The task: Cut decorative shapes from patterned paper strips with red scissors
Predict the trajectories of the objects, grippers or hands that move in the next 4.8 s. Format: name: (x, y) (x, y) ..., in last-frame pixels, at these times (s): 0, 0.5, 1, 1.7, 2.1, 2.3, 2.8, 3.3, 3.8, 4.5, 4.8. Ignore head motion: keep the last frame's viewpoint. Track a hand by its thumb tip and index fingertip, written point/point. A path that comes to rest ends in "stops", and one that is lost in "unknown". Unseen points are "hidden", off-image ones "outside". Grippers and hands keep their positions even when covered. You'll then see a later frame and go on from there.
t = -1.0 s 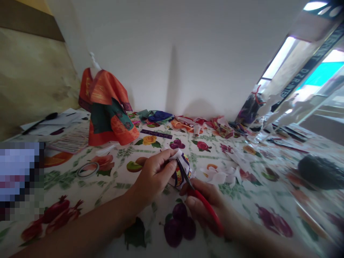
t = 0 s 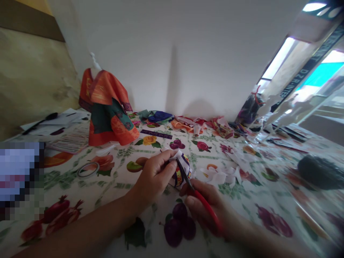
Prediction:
left hand: (179, 160)/(180, 165) (179, 159)/(180, 164) (179, 153)/(176, 160) (180, 156)/(178, 168) (181, 157)/(178, 170) (182, 157)/(177, 169) (182, 158)/(177, 169) (182, 158)/(176, 172) stops

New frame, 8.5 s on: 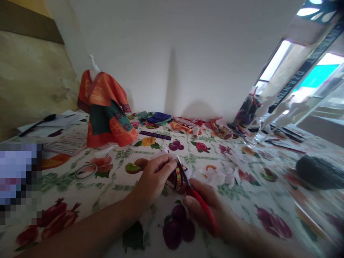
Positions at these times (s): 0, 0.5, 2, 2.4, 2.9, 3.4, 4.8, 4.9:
left hand: (180, 159)/(175, 173) (181, 159)/(176, 174) (181, 159)/(175, 174) (180, 162)/(177, 165) (180, 158)/(178, 162) (183, 162)/(180, 171) (182, 163)/(176, 172) (182, 163)/(176, 172)
right hand: (179, 198)/(187, 204) (181, 197)/(185, 203) (180, 195)/(185, 203) (183, 193)/(185, 201) (187, 192)/(187, 200) (185, 194)/(184, 198) (184, 198)/(182, 200) (183, 197)/(183, 201)

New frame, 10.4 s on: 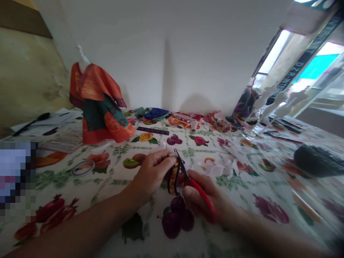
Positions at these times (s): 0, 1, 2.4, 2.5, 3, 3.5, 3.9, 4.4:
left hand: (180, 156)/(172, 168) (177, 153)/(174, 160) (177, 153)/(175, 162) (177, 153)/(174, 162) (176, 154)/(172, 163) (177, 157)/(172, 168) stops

